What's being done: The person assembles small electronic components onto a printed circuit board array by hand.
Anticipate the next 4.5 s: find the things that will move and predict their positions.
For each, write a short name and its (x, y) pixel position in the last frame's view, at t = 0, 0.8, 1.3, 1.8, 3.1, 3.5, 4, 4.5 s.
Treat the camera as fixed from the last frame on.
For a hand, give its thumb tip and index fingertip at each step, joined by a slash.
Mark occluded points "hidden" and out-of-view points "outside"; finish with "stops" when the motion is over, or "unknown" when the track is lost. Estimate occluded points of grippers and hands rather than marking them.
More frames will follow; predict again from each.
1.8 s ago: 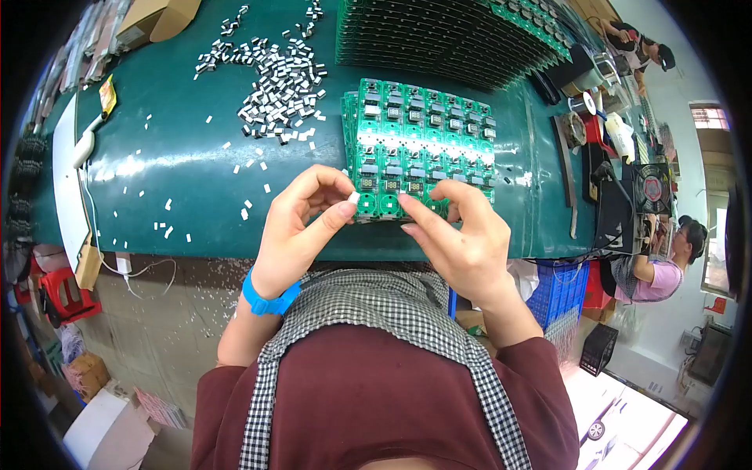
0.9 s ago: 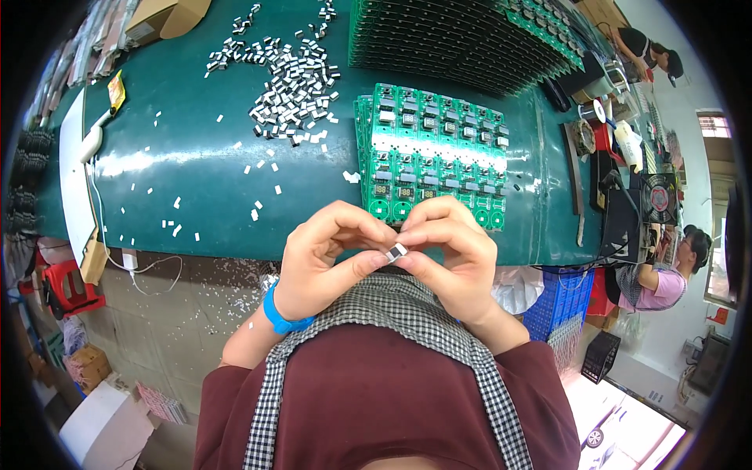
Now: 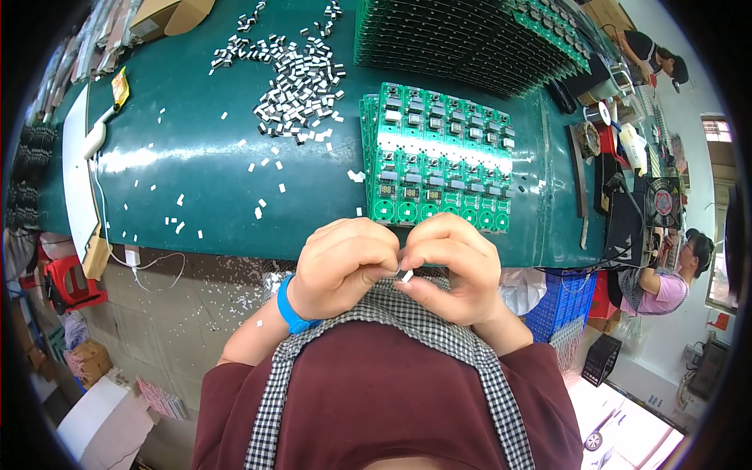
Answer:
small black and white pad: (404, 275) (465, 199) (453, 198) (452, 200) hidden hidden hidden hidden
small black and white pad: hidden hidden (295, 137) (361, 145) (411, 238) (418, 262) (419, 262) (480, 208)
left hand: (398, 273)/(390, 265) (307, 140)/(296, 131) (295, 146)/(296, 132) (352, 157)/(361, 131) (403, 249)/(399, 239) (411, 265)/(401, 248) (410, 266)/(416, 244) (293, 159)/(286, 152)
right hand: (398, 283)/(404, 263) (474, 205)/(478, 193) (465, 204)/(466, 192) (464, 210)/(464, 198) (416, 242)/(421, 228) (409, 266)/(420, 246) (418, 264)/(427, 249) (481, 218)/(489, 203)

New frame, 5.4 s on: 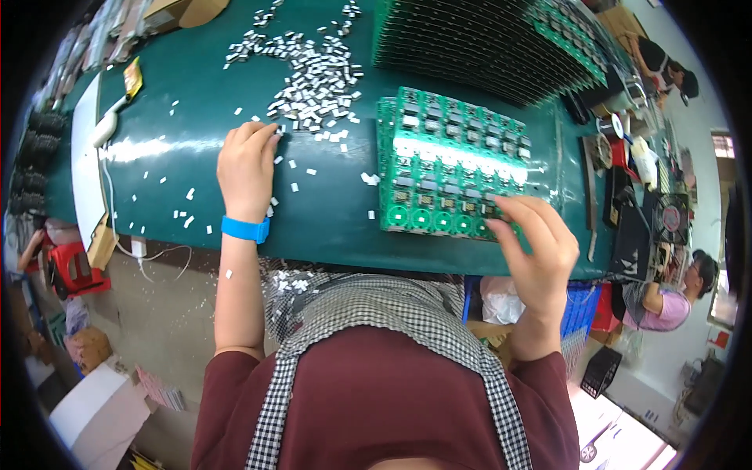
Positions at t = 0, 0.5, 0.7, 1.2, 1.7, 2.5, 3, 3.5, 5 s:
small black and white pad: (278, 132) (379, 226) (414, 252) (419, 272) (422, 268) (499, 207) (497, 212) (497, 211) hidden
small black and white pad: hidden (281, 134) (281, 134) (281, 134) (281, 134) (271, 136) (278, 136) (366, 162) (447, 265)
left hand: (273, 137)/(272, 129) (364, 229)/(369, 207) (399, 255)/(408, 232) (410, 273)/(406, 261) (407, 265)/(419, 248) (273, 141)/(267, 127) (280, 140)/(279, 130) (354, 168)/(368, 143) (431, 272)/(430, 234)
right hand: (497, 218)/(504, 203) (421, 259)/(440, 222) (410, 262)/(424, 245) (408, 283)/(425, 261) (417, 272)/(428, 255) (510, 216)/(513, 205) (508, 219)/(512, 210) (507, 219)/(511, 211) (431, 269)/(442, 253)

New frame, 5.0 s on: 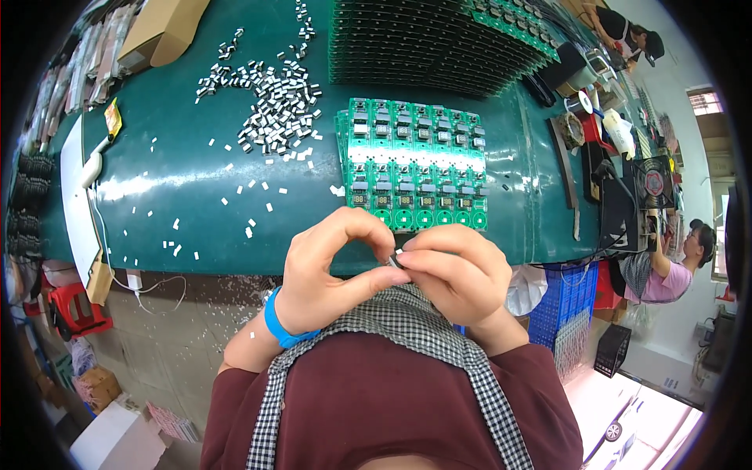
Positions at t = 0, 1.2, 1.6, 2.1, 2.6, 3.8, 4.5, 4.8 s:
green circuit board panel: (417, 164) (417, 164) (417, 164) (417, 164) (417, 164) (492, 137) (507, 14) (509, 21)
small black and white pad: (397, 257) (414, 269) (505, 206) (485, 202) (482, 203) hidden hidden hidden
left hand: (400, 271)/(391, 234) (392, 266)/(402, 255) (388, 238)/(389, 210) (391, 234)/(408, 160) unknown
right hand: (400, 268)/(405, 250) (406, 273)/(417, 257) (499, 217)/(508, 204) (490, 212)/(492, 203) (487, 212)/(490, 206) (558, 136)/(546, 131) (540, 13)/(539, 19) (541, 23)/(543, 31)

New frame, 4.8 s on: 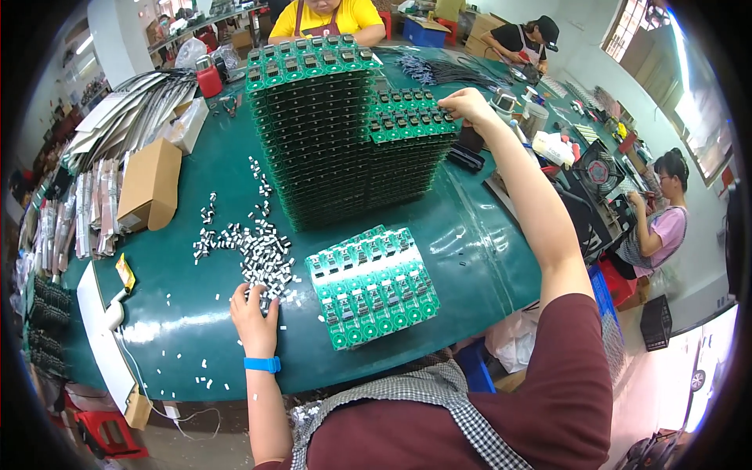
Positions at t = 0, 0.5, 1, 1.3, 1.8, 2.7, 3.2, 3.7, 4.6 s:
green circuit board panel: (412, 114) (398, 123) stops
green circuit board panel: (372, 290) (372, 290) (374, 290) (343, 286) stops
small black and white pad: hidden (262, 307) (336, 322) (327, 320) (346, 332) (349, 355) (358, 343) (330, 277) (326, 279)
left hand: (274, 302)/(263, 291) (262, 312)/(259, 305) (338, 327)/(336, 319) (328, 323)/(325, 313) (339, 344)/(334, 333) (347, 360)/(333, 352) (351, 351)/(344, 339) (271, 308)/(265, 311) (266, 314)/(262, 305)
right hand: (437, 99)/(443, 105) (442, 207)/(437, 197) (419, 256)/(420, 232) (396, 287)/(399, 248) (348, 334)/(344, 323) (348, 362)/(343, 345) (362, 347)/(355, 335) (342, 280)/(334, 273) (338, 278)/(328, 274)

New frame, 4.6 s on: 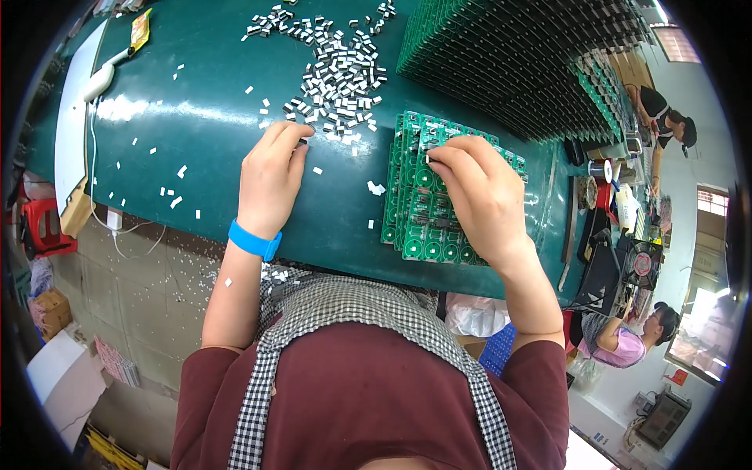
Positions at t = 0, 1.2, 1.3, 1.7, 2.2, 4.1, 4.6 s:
small black and white pad: (303, 141) (429, 218) (429, 220) (426, 249) (426, 265) hidden hidden
small black and white pad: hidden hidden hidden hidden hidden (425, 245) (434, 262)
left hand: (303, 146)/(306, 132) (405, 224)/(410, 205) (409, 225)/(412, 213) (412, 245)/(411, 234) (411, 254)/(418, 247) (414, 248)/(426, 199) (418, 258)/(426, 244)
right hand: (440, 166)/(438, 155) (431, 228)/(434, 209) (430, 229)/(434, 211) (423, 256)/(430, 237) (420, 267)/(425, 248) (424, 246)/(434, 231) (425, 265)/(434, 245)

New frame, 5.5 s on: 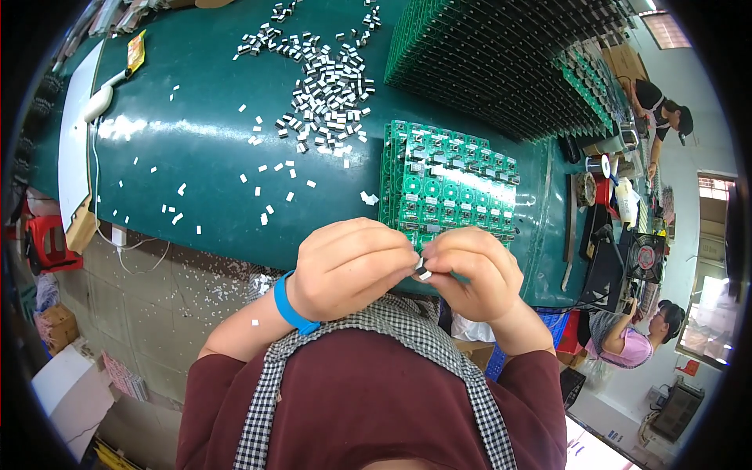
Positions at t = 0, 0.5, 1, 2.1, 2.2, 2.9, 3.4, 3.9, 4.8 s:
small black and white pad: (423, 271) (423, 291) (425, 278) (451, 174) (452, 175) hidden hidden hidden hidden
small black and white pad: hidden hidden hidden (301, 142) (304, 145) (405, 244) (420, 257) (419, 274) (426, 275)
left hand: (402, 261)/(409, 251) (397, 284)/(412, 273) (403, 274)/(416, 265) (297, 153)/(301, 136) (299, 153)/(304, 134) (391, 241)/(396, 222) (401, 257)/(403, 241) (407, 272)/(403, 262) (408, 277)/(409, 269)
right hand: (414, 273)/(427, 258) (414, 290)/(421, 275) (423, 276)/(434, 269) (461, 184)/(459, 173) (461, 188)/(457, 174) (405, 253)/(414, 239) (419, 264)/(426, 245) (409, 275)/(419, 259) (416, 279)/(429, 265)

